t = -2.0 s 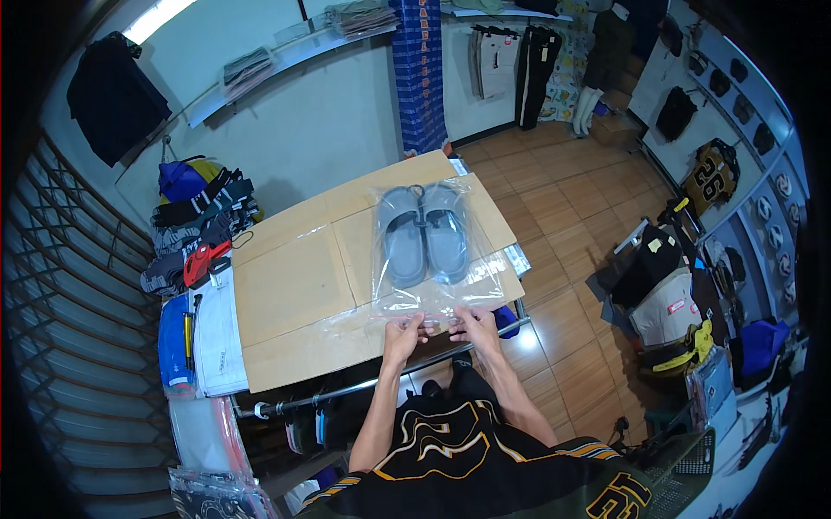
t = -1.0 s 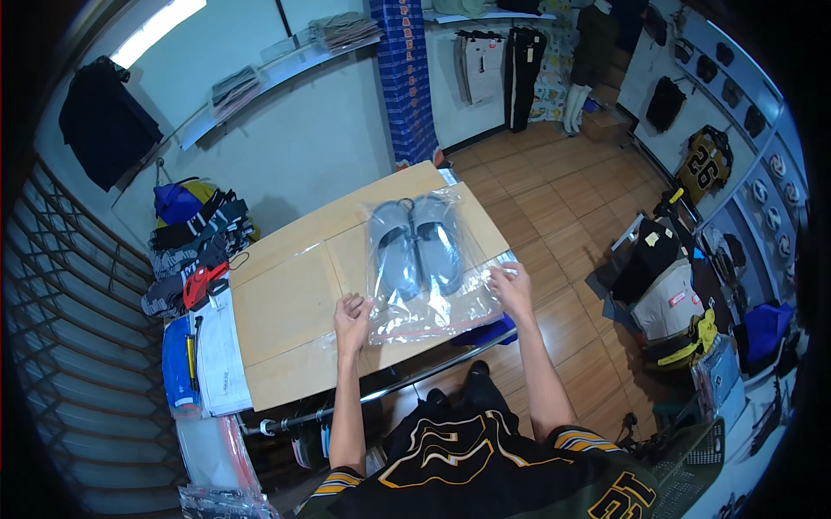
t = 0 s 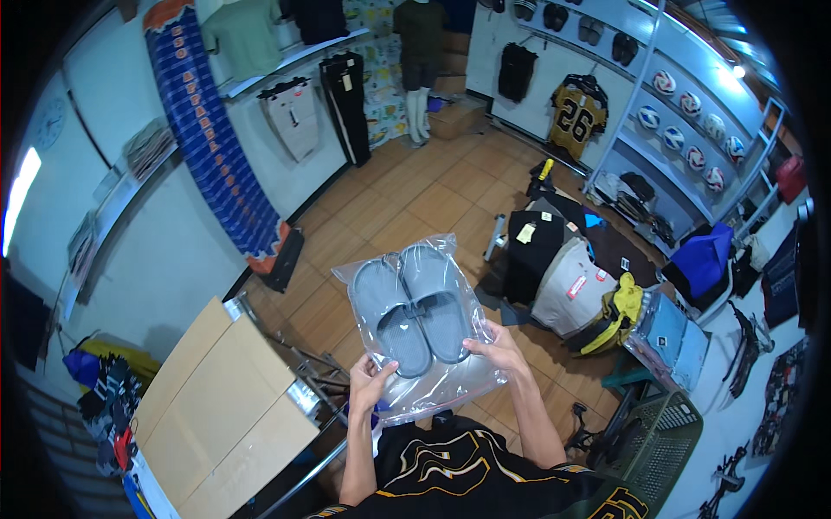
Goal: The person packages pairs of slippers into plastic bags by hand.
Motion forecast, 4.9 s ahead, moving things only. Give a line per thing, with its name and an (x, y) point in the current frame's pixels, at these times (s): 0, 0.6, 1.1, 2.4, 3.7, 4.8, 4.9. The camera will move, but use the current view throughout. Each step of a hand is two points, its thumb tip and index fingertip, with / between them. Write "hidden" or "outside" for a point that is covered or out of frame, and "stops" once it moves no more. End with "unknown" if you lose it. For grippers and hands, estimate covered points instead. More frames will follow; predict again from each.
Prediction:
gray slippers in a clear zip bag: (413, 311) (390, 242) (309, 212) (182, 264) (86, 333) (71, 295) (71, 295)
left hand: (394, 363)/(385, 354) (370, 275)/(362, 265) (295, 232)/(287, 233) (185, 267)/(182, 273) (80, 341)/(80, 340) (63, 284)/(63, 286) (68, 273)/(70, 275)
right hand: (461, 345)/(467, 326) (430, 258)/(434, 249) (343, 208)/(344, 204) (191, 227)/(191, 230) (86, 278)/(83, 282) (96, 220)/(101, 215) (96, 223)/(102, 218)

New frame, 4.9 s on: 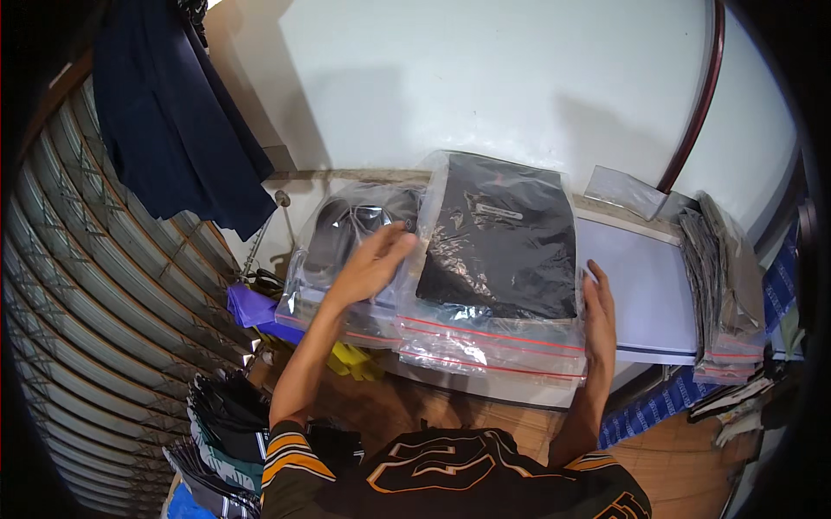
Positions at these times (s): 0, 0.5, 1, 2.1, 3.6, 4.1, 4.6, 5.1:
stack of bagged dark clothes: (496, 257) (506, 258) (527, 262) stops
left hand: (404, 236)/(402, 226) (458, 235)/(445, 237) (445, 224)/(417, 200) (367, 364)/(345, 360) outside outside outside unknown
right hand: (589, 278)/(591, 262) (563, 287)/(577, 258) (599, 291)/(602, 273) (586, 421)/(579, 412) outside unknown

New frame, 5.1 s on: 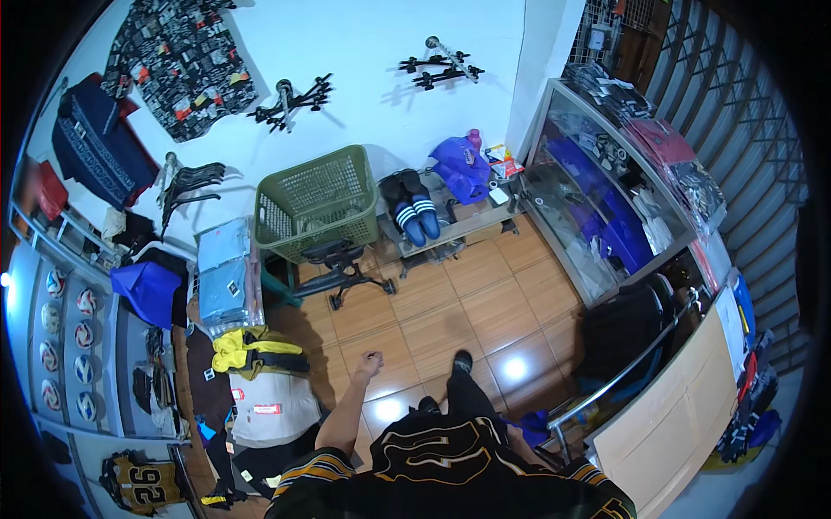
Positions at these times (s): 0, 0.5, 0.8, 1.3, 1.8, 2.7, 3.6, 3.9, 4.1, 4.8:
pair of blue slippers with white stripes: (417, 219) (417, 219) (417, 219) (417, 219) (414, 229) (435, 240) (604, 275) (648, 314) (673, 334) (707, 378)
left hand: (379, 353)/(379, 357) (413, 312)/(412, 315) (422, 281)/(422, 283) (431, 252)/(431, 254) (419, 246)/(422, 250) (428, 254)/(427, 256) (594, 268)/(594, 266) (637, 307)/(644, 311) (667, 323)/(678, 329) (709, 378)/(715, 377)
right hand: (504, 406)/(501, 409) (523, 341)/(520, 344) (527, 299)/(525, 303) (535, 328)/(533, 332) (511, 285)/(513, 289) (505, 291)/(504, 295) (597, 310)/(632, 295) (621, 347)/(655, 357) (641, 366)/(668, 385) (649, 414)/(648, 427)

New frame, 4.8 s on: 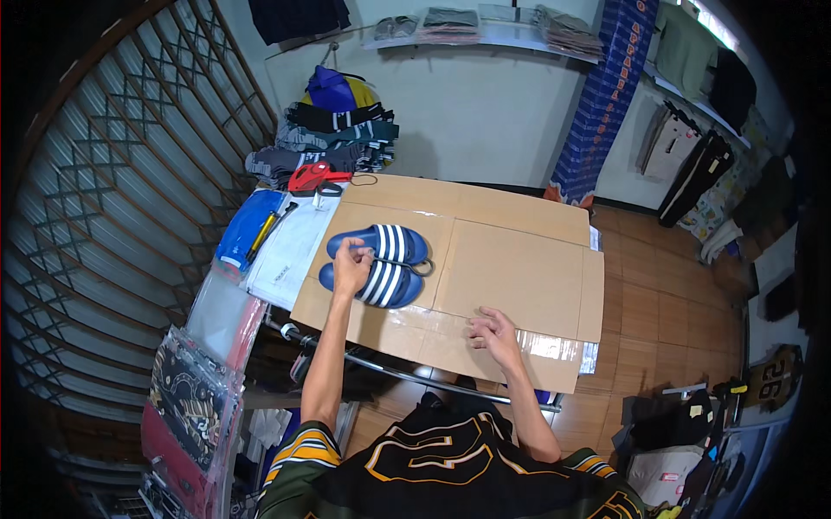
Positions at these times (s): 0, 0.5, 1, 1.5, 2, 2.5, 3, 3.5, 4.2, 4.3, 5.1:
clear plastic zip bag: hidden hidden hidden (222, 315) (222, 315) (219, 314) (216, 311) (261, 289) (474, 267) (510, 270) (630, 302)
left hand: (368, 254)/(361, 244) (373, 249)/(368, 242) (332, 266)/(330, 265) (259, 320)/(252, 317) (257, 327)/(249, 325) (258, 321)/(256, 320) (238, 323)/(235, 320) (294, 285)/(289, 280) (497, 320)/(511, 303) (510, 324)/(525, 309) (595, 255)/(592, 249)
right hand: (476, 326)/(480, 308) (469, 329)/(467, 317) (462, 311)/(462, 297) (371, 301)/(371, 295) (346, 314)/(349, 310) (348, 311)/(351, 309) (348, 311)/(350, 308) (374, 314)/(375, 307) (551, 292)/(552, 279) (579, 304)/(581, 290) (607, 353)/(612, 351)

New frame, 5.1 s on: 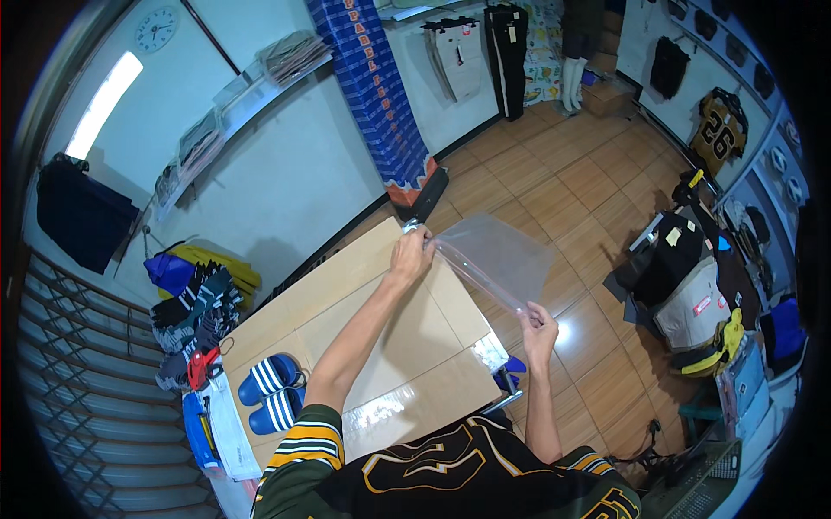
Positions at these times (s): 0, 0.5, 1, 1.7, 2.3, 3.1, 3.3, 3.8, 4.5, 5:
pair of blue slippers with white stripes: (273, 393) (273, 393) (273, 393) (273, 393) (273, 393) (283, 389) (294, 383) (330, 362) (332, 361) (358, 343)
clear plastic zip bag: (493, 263) (475, 270) (456, 285) (432, 315) (393, 337) (376, 344) (373, 346) (367, 353) (370, 347) (374, 350)
left hand: (435, 243)/(428, 240) (430, 235)/(422, 235) (420, 243)/(416, 241) (352, 289)/(352, 285) (297, 333)/(291, 317) (283, 393)/(279, 386) (297, 385)/(293, 378) (345, 359)/(342, 352) (322, 400)/(301, 366) (343, 387)/(321, 353)
right hand: (523, 312)/(528, 304) (499, 316)/(508, 313) (485, 340)/(494, 336) (402, 386)/(410, 385) (383, 385)/(391, 382) (364, 341)/(371, 339) (364, 339)/(371, 336) (354, 338)/(360, 334) (355, 341)/(361, 338) (356, 348)/(362, 344)

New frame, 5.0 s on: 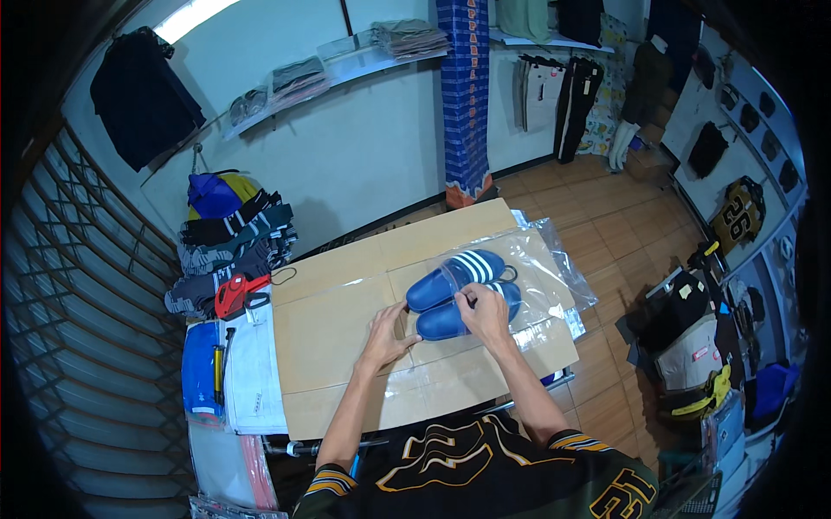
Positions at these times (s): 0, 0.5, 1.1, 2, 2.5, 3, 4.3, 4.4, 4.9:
pair of blue slippers with white stripes: (461, 293) (513, 280) (519, 279) (595, 245) (620, 222) (503, 288) (484, 293) stops
clear plastic zip bag: (512, 285) (507, 287) (501, 290) (581, 255) (598, 233) (495, 314) (485, 314) stops
left hand: (421, 340)/(406, 302) (471, 324)/(456, 287) (467, 321)/(453, 294) (436, 319)/(431, 309) (445, 315)/(437, 305) (424, 356)/(414, 350) (418, 372)/(414, 365) (418, 372)/(414, 365) (418, 370)/(408, 371)
right hand: (462, 296)/(466, 294) (566, 297)/(567, 297) (574, 260)/(574, 264) (641, 221)/(636, 230) (669, 199)/(663, 202) (504, 230)/(506, 237) (540, 380)/(536, 387) stops

